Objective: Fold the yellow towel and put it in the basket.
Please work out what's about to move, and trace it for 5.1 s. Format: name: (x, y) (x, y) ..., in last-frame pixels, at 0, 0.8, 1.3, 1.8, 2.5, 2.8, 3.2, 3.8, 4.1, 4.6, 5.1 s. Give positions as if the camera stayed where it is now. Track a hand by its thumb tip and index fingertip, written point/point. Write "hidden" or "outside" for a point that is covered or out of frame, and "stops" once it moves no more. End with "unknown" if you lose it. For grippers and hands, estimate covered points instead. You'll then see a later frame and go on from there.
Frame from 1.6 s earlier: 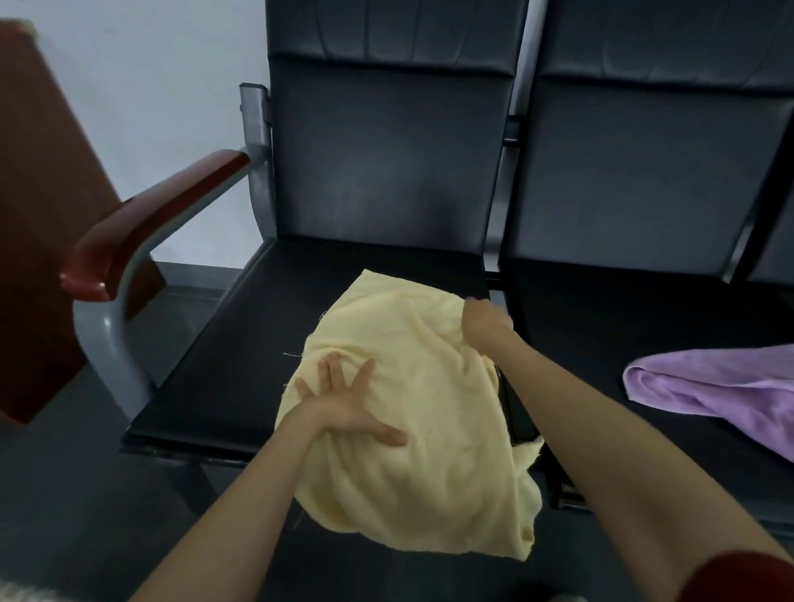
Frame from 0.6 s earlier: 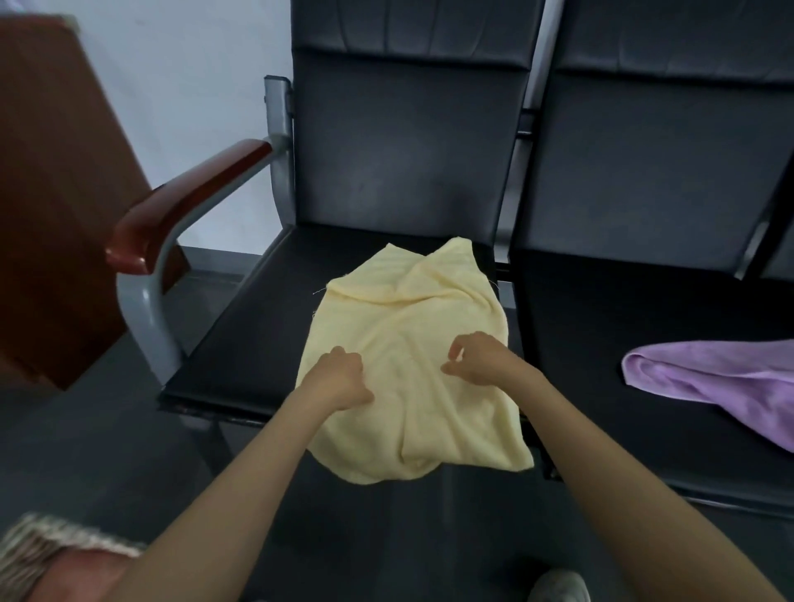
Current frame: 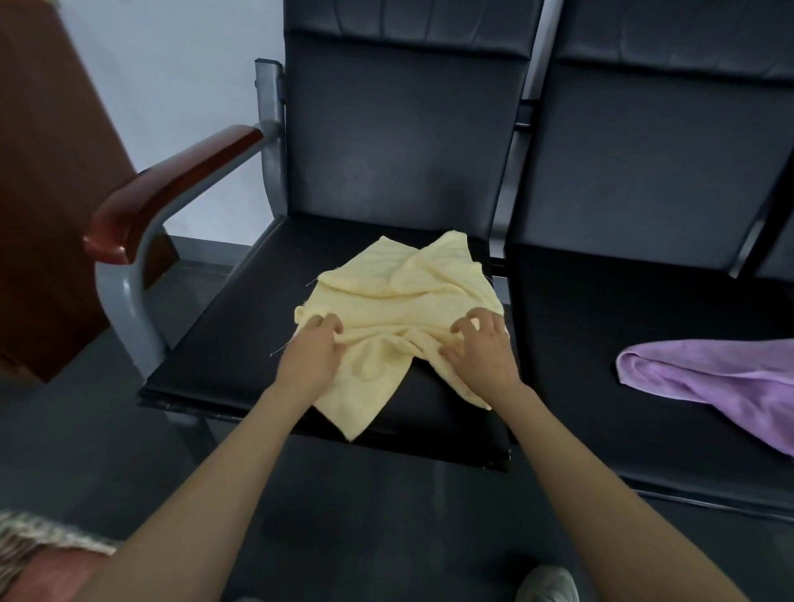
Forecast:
yellow towel: (397, 320) (401, 309) (406, 311) (401, 313) (419, 323) (410, 227) (402, 389) (405, 379) (401, 391) (397, 388) (389, 385)
left hand: (342, 343)/(338, 330) (325, 341)/(326, 345) (317, 357)/(323, 350) (310, 365)/(322, 360) (267, 251)/(283, 249) (51, 21)/outside (146, 205)/(162, 193) (330, 244)/(337, 246) (354, 308)/(352, 306) (298, 284)/(300, 287) (283, 272)/(288, 274)
right hand: (443, 342)/(454, 322) (440, 360)/(441, 353) (473, 333)/(470, 333) (471, 353)/(471, 345) (571, 240)/(554, 250) outside (683, 151)/(641, 177) (498, 253)/(487, 259) (448, 322)/(449, 326) (481, 292)/(474, 303) (459, 281)/(455, 282)

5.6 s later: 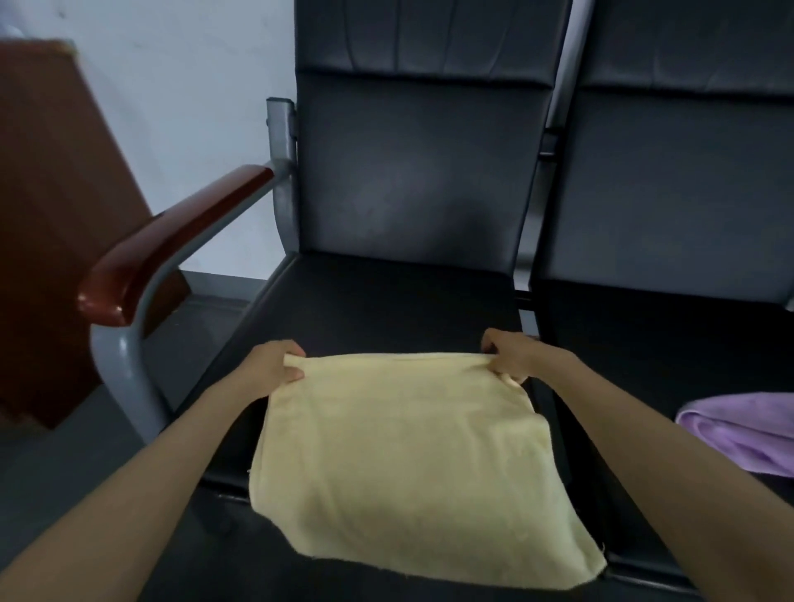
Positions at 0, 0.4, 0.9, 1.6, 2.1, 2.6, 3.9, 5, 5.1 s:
yellow towel: (412, 465) (422, 505) (436, 601) (474, 254) (422, 332) (426, 252) (413, 422) (407, 432) (403, 432)
left hand: (299, 372)/(301, 356) (286, 396)/(274, 398) (144, 362)/(112, 353) outside (183, 122)/(189, 129) (218, 152)/(233, 131) (302, 349)/(293, 339) (290, 415)/(265, 416) (287, 411)/(269, 413)
right hand: (495, 363)/(483, 355) (565, 395)/(554, 392) outside outside (784, 92)/(719, 117) (677, 131)/(644, 133) (520, 371)/(526, 366) (479, 431)/(490, 397) (475, 423)/(486, 399)

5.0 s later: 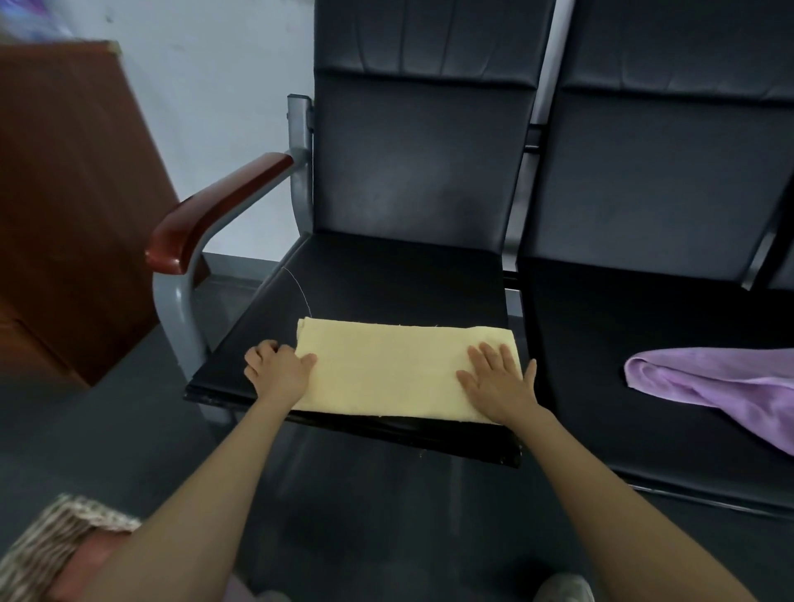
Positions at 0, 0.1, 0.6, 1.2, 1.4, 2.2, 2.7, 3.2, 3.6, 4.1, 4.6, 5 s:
yellow towel: (403, 370) (401, 369) (382, 364) (387, 373) (400, 375) (391, 375) (396, 372) (411, 359) (436, 340) (441, 329) (456, 337) (437, 330)
left hand: (309, 352)/(288, 355) (307, 350)/(291, 353) (334, 309)/(349, 292) (436, 353)/(440, 341) (401, 335)/(407, 331) (370, 361)/(358, 335) (364, 355)/(338, 362) (373, 330)/(356, 337) (398, 332)/(405, 305) (397, 331)/(392, 297) (407, 322)/(398, 317) (380, 306)/(368, 301)
right hand: (462, 368)/(474, 346) (458, 360)/(470, 346) (389, 369)/(398, 341) (445, 379)/(434, 369) (467, 374)/(444, 376) (395, 366)/(406, 338) (426, 355)/(462, 355) (449, 332)/(462, 340) (477, 345)/(471, 315) (478, 338)/(483, 304) (497, 328)/(492, 311) (485, 311)/(484, 300)

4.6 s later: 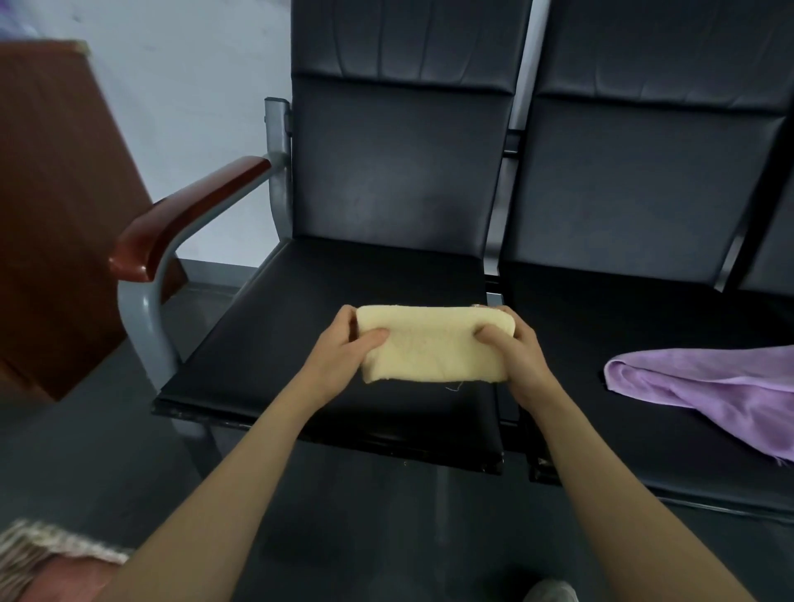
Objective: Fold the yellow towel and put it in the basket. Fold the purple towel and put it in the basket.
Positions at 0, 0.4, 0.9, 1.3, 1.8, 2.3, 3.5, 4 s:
yellow towel: (433, 344) (414, 337) (358, 381) (170, 380) outside outside outside outside
left hand: (385, 328)/(376, 323) (356, 313)/(345, 307) (314, 344)/(320, 352) (159, 376)/(156, 339) outside outside outside (328, 393)/(319, 365)
right hand: (476, 333)/(471, 316) (465, 316)/(463, 305) (421, 341)/(404, 340) (251, 358)/(242, 314) (66, 571)/(36, 540) outside (42, 601)/(52, 569) (406, 384)/(405, 348)

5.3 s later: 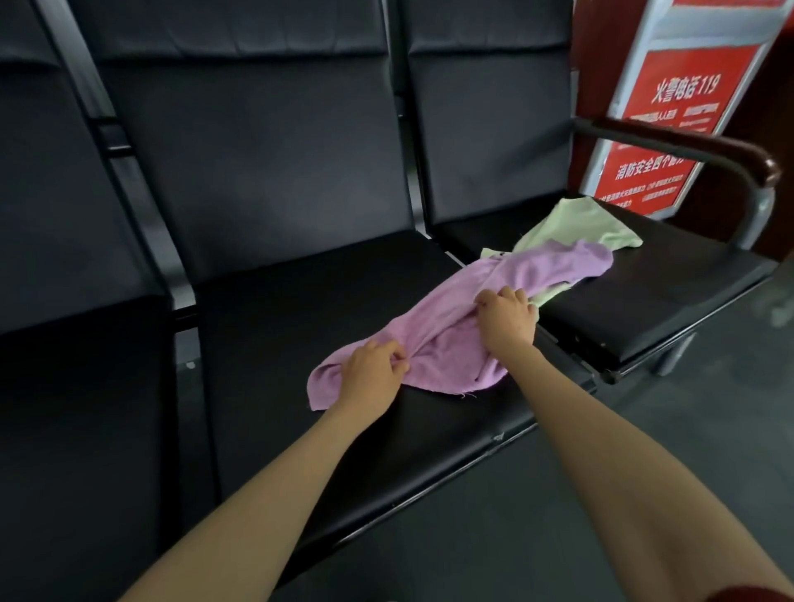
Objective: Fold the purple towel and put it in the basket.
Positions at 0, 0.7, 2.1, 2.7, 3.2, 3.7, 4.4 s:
purple towel: (453, 325) (402, 353) outside outside outside outside outside
left hand: (405, 360)/(406, 358) (327, 425)/(316, 369) outside outside outside outside outside
right hand: (486, 301)/(480, 295) (391, 357)/(385, 348) outside outside/(32, 517) outside/(27, 495) (7, 589)/(53, 554) outside

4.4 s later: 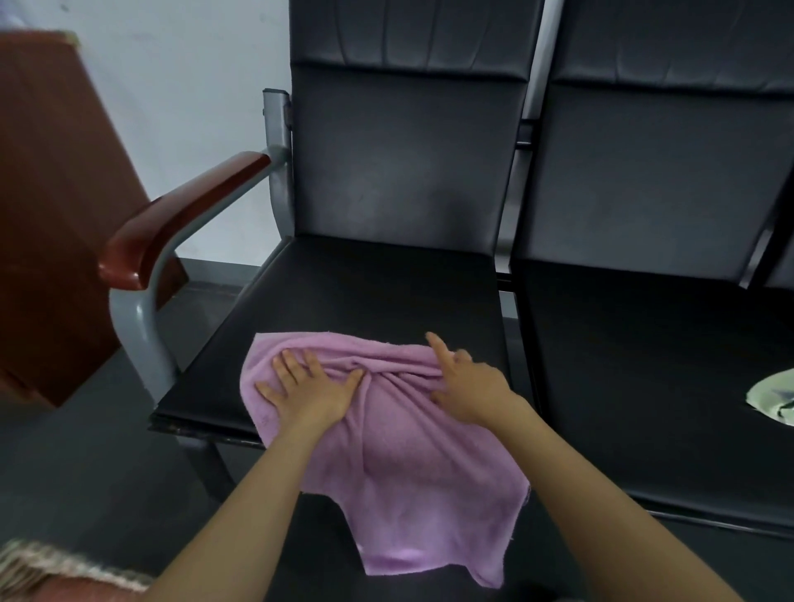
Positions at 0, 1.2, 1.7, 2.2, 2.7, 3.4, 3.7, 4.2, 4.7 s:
purple towel: (403, 447) (394, 428) (405, 385) (394, 382) (395, 381) (384, 317) (385, 310) (386, 308) (399, 321)
left hand: (360, 365)/(297, 343) (365, 411)/(359, 348) (381, 296)/(371, 281) (369, 394)/(351, 340) (374, 290)/(365, 266) (355, 322)/(353, 306) (342, 361)/(333, 332) (323, 359)/(322, 348) (278, 292)/(287, 298)
right hand: (428, 384)/(427, 337) (426, 407)/(434, 361) (451, 299)/(445, 281) (439, 352)/(430, 337) (441, 312)/(436, 288) (435, 330)/(432, 317) (442, 346)/(441, 328) (471, 349)/(462, 336) (525, 301)/(525, 300)

